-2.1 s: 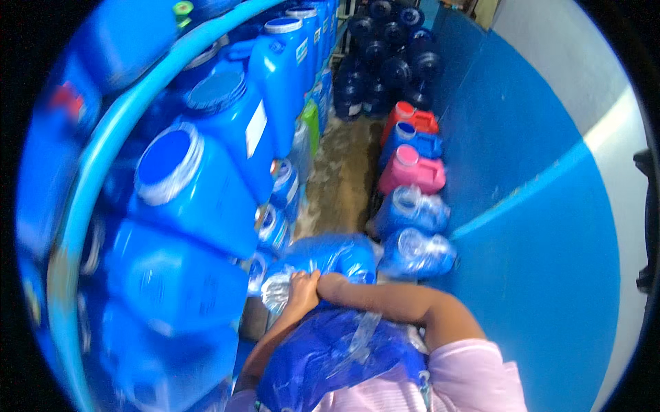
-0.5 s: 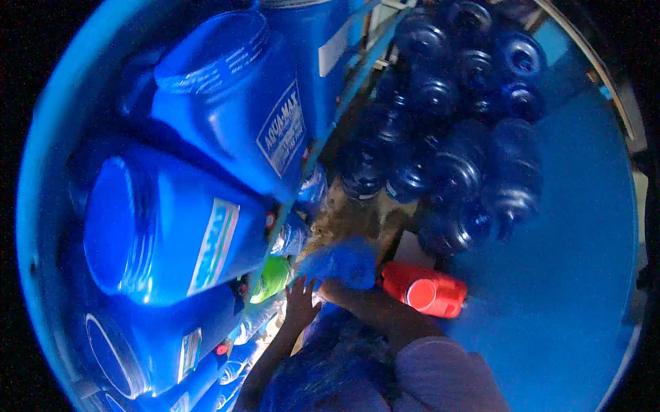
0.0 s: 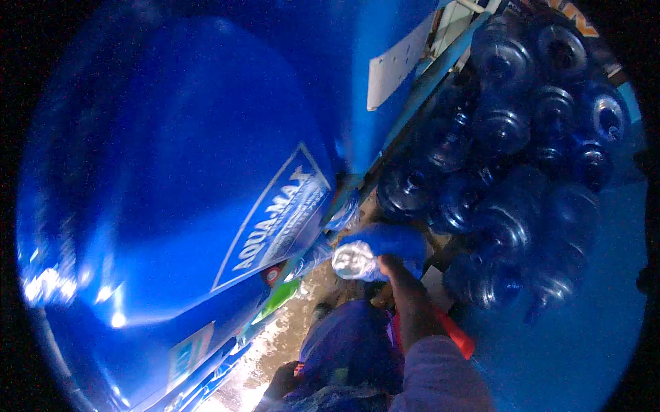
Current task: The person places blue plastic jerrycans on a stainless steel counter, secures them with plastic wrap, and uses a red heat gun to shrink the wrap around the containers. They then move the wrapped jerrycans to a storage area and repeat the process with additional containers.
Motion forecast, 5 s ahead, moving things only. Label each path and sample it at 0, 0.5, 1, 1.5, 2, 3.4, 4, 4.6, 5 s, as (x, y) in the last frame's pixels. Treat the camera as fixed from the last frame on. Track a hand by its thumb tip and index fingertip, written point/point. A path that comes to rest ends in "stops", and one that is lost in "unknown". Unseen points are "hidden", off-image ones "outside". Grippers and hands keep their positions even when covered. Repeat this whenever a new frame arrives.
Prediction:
plastic-wrapped blue jerrycan: (379, 253) (406, 249) (373, 307) hidden hidden hidden hidden hidden hidden
left hand: (303, 374)/(303, 364) (314, 365)/(316, 356) (276, 384)/(273, 373) outside outside outside outside outside outside
right hand: (378, 269)/(380, 266) (410, 268)/(411, 265) (292, 347)/(289, 342) outside outside outside unknown

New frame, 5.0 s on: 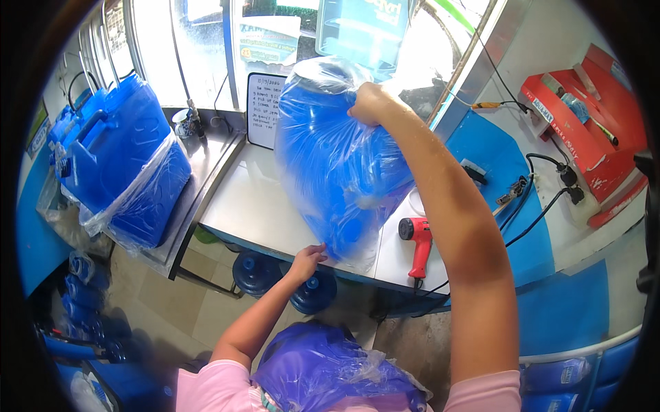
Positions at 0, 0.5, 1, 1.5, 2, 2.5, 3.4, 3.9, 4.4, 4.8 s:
plastic-wrapped blue jerrycan: (338, 165) (351, 191) (345, 188) (351, 187) (380, 185) (371, 186) (367, 235) (372, 330) (374, 375) (418, 375)
left hand: (319, 256)/(325, 247) (323, 291)/(333, 283) (358, 298)/(358, 294) (361, 298)/(361, 298) (376, 298)/(375, 291) (331, 297)/(331, 299) (370, 198)/(400, 168) (378, 341)/(416, 320) (351, 385)/(362, 382) (405, 379)/(412, 378)
right hand: (361, 114)/(364, 110) (369, 149)/(384, 145) (399, 281)/(398, 283) (362, 295)/(366, 300) (374, 295)/(370, 298) (473, 217)/(479, 225) (376, 214)/(385, 194) (385, 352)/(396, 337) (356, 394)/(356, 391) (400, 386)/(399, 386)

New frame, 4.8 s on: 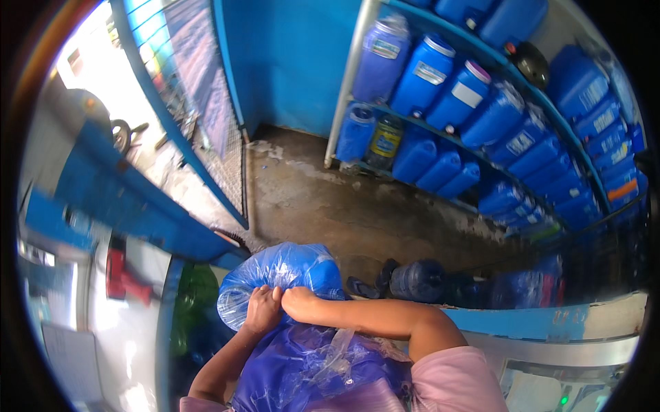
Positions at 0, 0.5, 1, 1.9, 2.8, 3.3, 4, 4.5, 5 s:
plastic-wrapped blue jerrycan: (280, 283) (389, 199) (482, 193) (545, 232) (534, 252) (538, 262) (540, 264) hidden hidden
left hand: (280, 304)/(278, 298) (377, 213)/(382, 206) (472, 196)/(478, 194) (540, 230)/(544, 230) (552, 236)/(549, 233) (541, 238)/(538, 237) (543, 234)/(541, 233) (507, 254)/(502, 253) (497, 239)/(491, 238)
right hand: (291, 307)/(293, 305) (379, 223)/(376, 223) (470, 203)/(467, 204) (538, 235)/(536, 235) (531, 253)/(529, 254) (535, 265)/(534, 267) (532, 257)/(532, 258) (519, 236)/(513, 235) (488, 215)/(483, 215)

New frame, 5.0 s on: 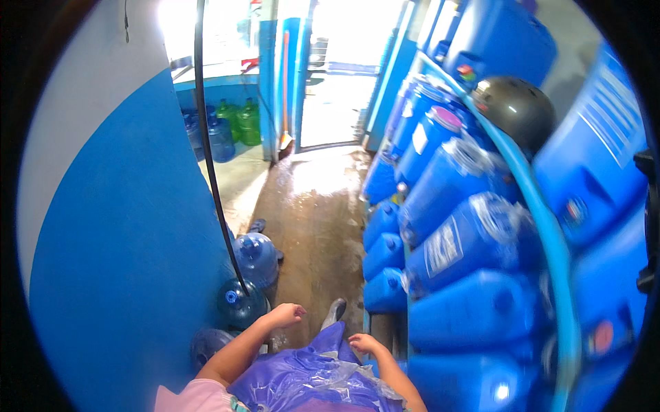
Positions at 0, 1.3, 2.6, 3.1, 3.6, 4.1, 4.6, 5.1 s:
left hand: (297, 320)/(299, 313) (227, 148)/(223, 152) (153, 104)/(153, 105) (141, 80)/(141, 73) (133, 77)/(134, 72) (141, 58)/(139, 54) (142, 58)/(142, 50) (147, 54)/(148, 47)
right hand: (348, 342)/(347, 338) (305, 153)/(308, 155) (170, 89)/(168, 90) (151, 65)/(149, 60) (145, 57)/(149, 52) (145, 58)/(149, 53) (145, 59)/(151, 53) (134, 84)/(137, 74)

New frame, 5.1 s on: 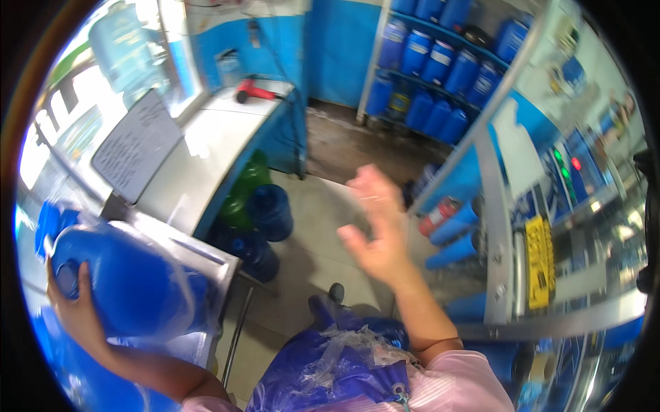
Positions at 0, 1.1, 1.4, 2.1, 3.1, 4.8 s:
blue jerrycan half covered in plastic: (124, 280) hidden hidden (121, 279) (120, 294) (113, 294)
aluminium-framed glass door: (490, 211) (502, 238) (504, 235) (425, 162) (368, 82) (328, 32)
right hand: (351, 235)/(358, 189) (590, 308)/(594, 308) (579, 308)/(584, 306) (361, 216)/(366, 210) (293, 103)/(291, 100) (255, 127)/(246, 123)

